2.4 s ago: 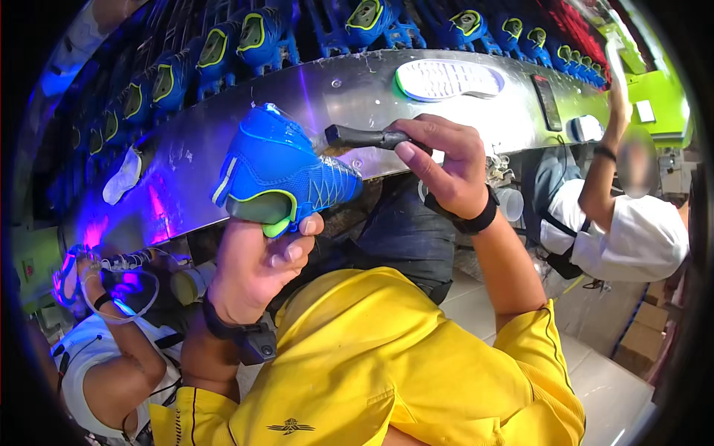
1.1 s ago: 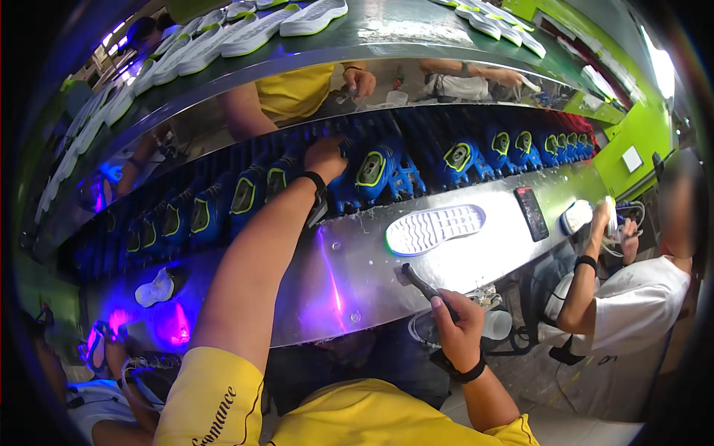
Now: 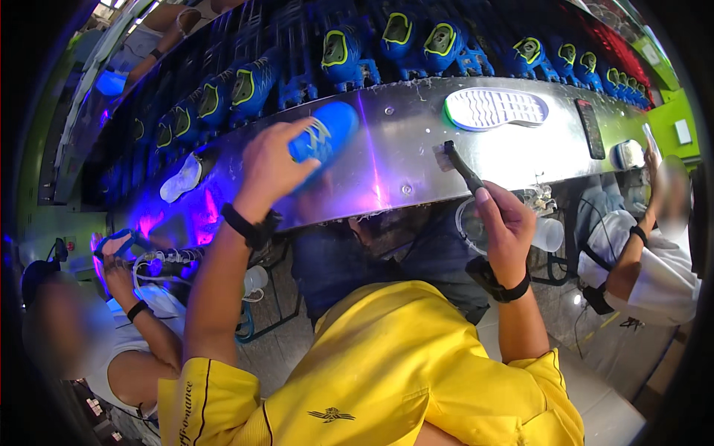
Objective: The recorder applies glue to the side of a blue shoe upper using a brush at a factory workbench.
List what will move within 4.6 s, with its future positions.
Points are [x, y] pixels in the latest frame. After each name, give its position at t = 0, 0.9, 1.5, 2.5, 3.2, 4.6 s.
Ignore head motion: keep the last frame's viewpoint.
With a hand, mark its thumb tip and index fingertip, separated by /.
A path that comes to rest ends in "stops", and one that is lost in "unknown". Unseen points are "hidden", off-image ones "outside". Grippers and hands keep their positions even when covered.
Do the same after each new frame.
black-handled glue brush: [464, 171] [409, 175] [347, 183] [328, 221] [357, 239] [331, 189]
blue shoe upper: [321, 139] [275, 169] [293, 237] [291, 242] [307, 219] [267, 159]
left hand: [310, 162]/[310, 122] [288, 198]/[266, 150] [306, 246]/[277, 220] [304, 248]/[274, 226] [312, 225]/[285, 186] [280, 192]/[245, 138]
right hand: [477, 192]/[474, 184] [424, 202]/[429, 188] [364, 198]/[368, 196] [350, 232]/[349, 236] [378, 260]/[374, 244] [349, 202]/[350, 190]

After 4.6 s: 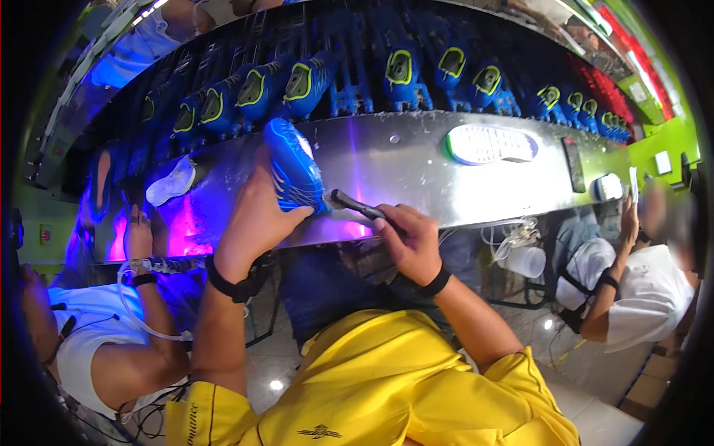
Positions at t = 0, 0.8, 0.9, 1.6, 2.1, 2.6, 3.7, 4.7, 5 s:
black-handled glue brush: [359, 207] [370, 197] [369, 201] [387, 236] [388, 195] [392, 188] [473, 180] [453, 192] [406, 194]
blue shoe upper: [295, 167] [317, 238] [316, 240] [300, 212] [318, 209] [322, 221] [386, 94] [382, 75] [382, 75]
blue shoe upper: [257, 89] [257, 89] [257, 89] [257, 89] [257, 89] [257, 89] [257, 89] [269, 89] [229, 143]
left hand: [306, 205]/[277, 141] [318, 259]/[299, 187] [317, 257]/[299, 186] [288, 196]/[287, 167] [284, 193]/[313, 203] [305, 226]/[334, 243] [386, 97]/[370, 67] [269, 81]/[268, 76] [233, 143]/[230, 120]
right hand: [378, 222]/[378, 210] [396, 220]/[398, 208] [396, 223]/[398, 210] [420, 250]/[419, 233] [433, 209]/[432, 185] [428, 201]/[426, 177] [481, 205]/[483, 199] [461, 216]/[465, 211] [420, 217]/[424, 208]

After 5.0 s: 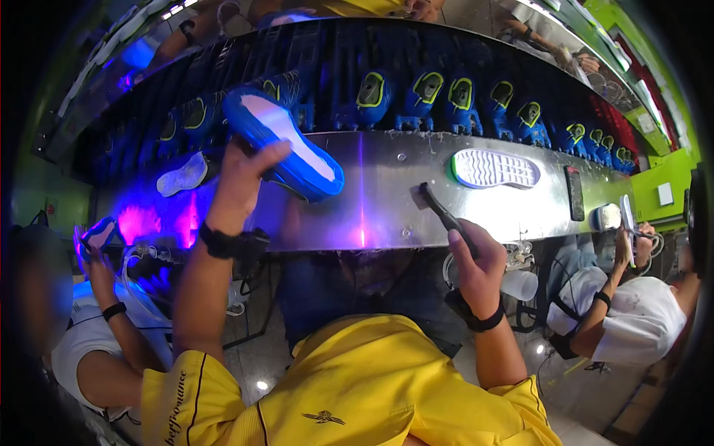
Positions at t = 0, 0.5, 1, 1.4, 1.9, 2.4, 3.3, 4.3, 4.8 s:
black-handled glue brush: [441, 212] [361, 215] [340, 244] [341, 255] [355, 274] [382, 246] [351, 203] [371, 226] [373, 238]
blue shoe upper: [283, 143] [305, 256] [297, 261] [297, 261] [309, 250] [332, 229] [303, 180] [319, 231] [313, 231]
left hand: [282, 143]/[276, 120] [316, 263]/[298, 233] [312, 268]/[290, 245] [312, 267]/[291, 244] [323, 257]/[304, 218] [324, 234]/[317, 194] [312, 209]/[299, 166] [321, 249]/[297, 183] [314, 238]/[300, 177]
right hand: [452, 234]/[454, 226] [374, 232]/[375, 232] [359, 260]/[354, 264] [362, 268]/[360, 269] [375, 292]/[372, 279] [407, 269]/[408, 251] [365, 220]/[363, 205] [391, 242]/[392, 229] [403, 255]/[402, 242]

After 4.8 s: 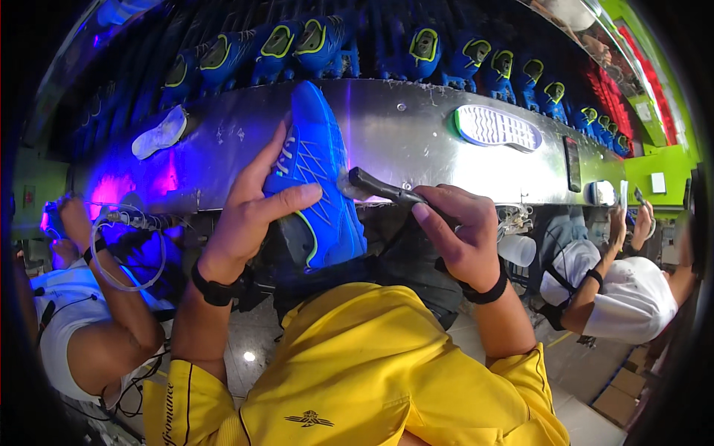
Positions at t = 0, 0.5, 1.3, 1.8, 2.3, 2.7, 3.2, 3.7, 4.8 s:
black-handled glue brush: [383, 188] [407, 196] [424, 157] [424, 177] [431, 176] [480, 166] [481, 171] [475, 167] [315, 179]
blue shoe upper: [316, 178] [321, 165] [338, 176] [348, 189] [389, 166] [416, 36] [412, 48] stops
blue shoe upper: [277, 47] [277, 47] [277, 47] [277, 47] [277, 47] [277, 47] [273, 32] [269, 17] [255, 218]
left hand: [318, 187]/[300, 119] [302, 142]/[304, 121] [309, 176]/[344, 197] [332, 196]/[356, 219] [344, 141]/[372, 143] [411, 50]/[401, 20] [339, 29]/[336, 8] [272, 27]/[284, 28] [280, 228]/[256, 201]
right hand: [416, 209]/[414, 194] [443, 217]/[442, 197] [466, 175]/[464, 149] [450, 191]/[445, 174] [455, 189]/[454, 181] [487, 184]/[484, 179] [486, 187]/[479, 184] [487, 185]/[474, 187] [332, 196]/[333, 194]

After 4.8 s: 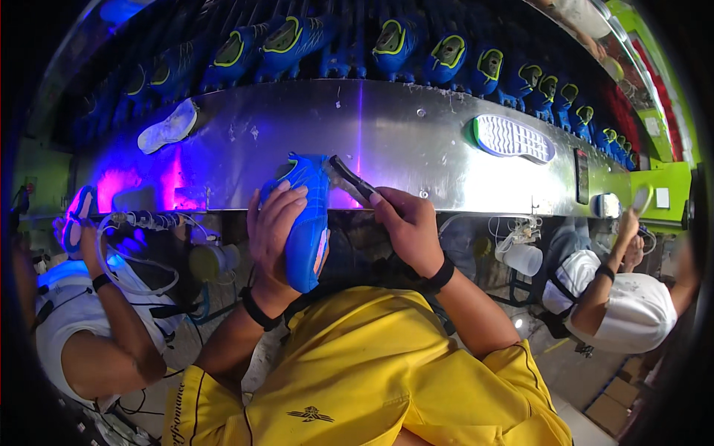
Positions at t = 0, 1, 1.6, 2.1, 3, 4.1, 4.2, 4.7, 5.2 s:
black-handled glue brush: [355, 181] [366, 227] [416, 204] [380, 146] [373, 165] [380, 202] [385, 208] [401, 163] [401, 134]
blue shoe upper: [306, 221] [314, 215] [356, 181] [326, 129] [295, 136] [309, 165] [307, 159] [318, 151] [326, 154]
left hand: [320, 230]/[302, 201] [327, 224]/[314, 185] [343, 186]/[339, 138] [326, 161]/[314, 112] [311, 164]/[278, 101] [308, 162]/[305, 122] [305, 152]/[303, 116] [300, 124]/[314, 129] [281, 130]/[319, 145]
right hand: [374, 200]/[372, 198] [389, 249]/[386, 240] [445, 231]/[445, 212] [401, 169]/[399, 152] [390, 188]/[389, 179] [410, 219]/[408, 206] [416, 223]/[413, 209] [442, 188]/[442, 167] [453, 155]/[453, 132]

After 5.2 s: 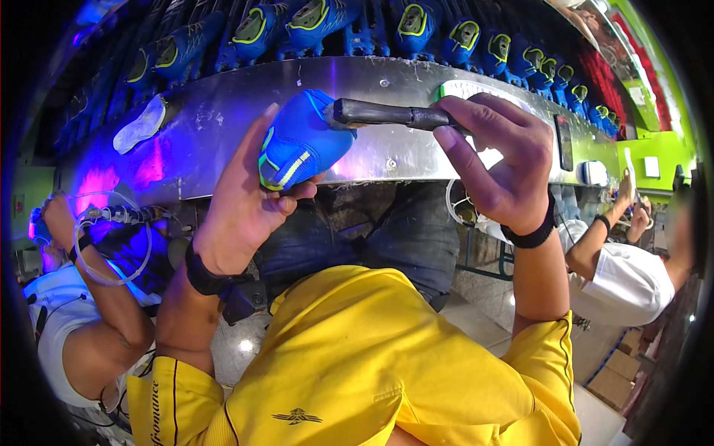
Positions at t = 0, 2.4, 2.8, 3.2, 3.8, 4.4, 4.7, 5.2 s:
black-handled glue brush: [385, 115] [481, 157] [470, 152] [418, 153] [307, 150] [294, 187] [289, 183] [307, 217]
blue shoe upper: [303, 139] [400, 17] stops
blue shoe upper: [255, 29] [255, 29] [272, 31] [245, 55] [242, 200] [245, 213] [242, 213] [248, 200]
left hand: [254, 117]/[296, 128] [397, 17]/[391, 4] [291, 20]/[284, 8] [232, 41]/[242, 34] [259, 213]/[229, 168] [264, 225]/[234, 196] [259, 224]/[230, 194] [264, 214]/[238, 167]
right hand: [442, 136]/[442, 111] [487, 177]/[485, 170] [476, 171]/[475, 165] [427, 174]/[429, 168] [328, 166]/[333, 172] [318, 196]/[320, 193] [311, 197]/[313, 194] [324, 236]/[322, 223]

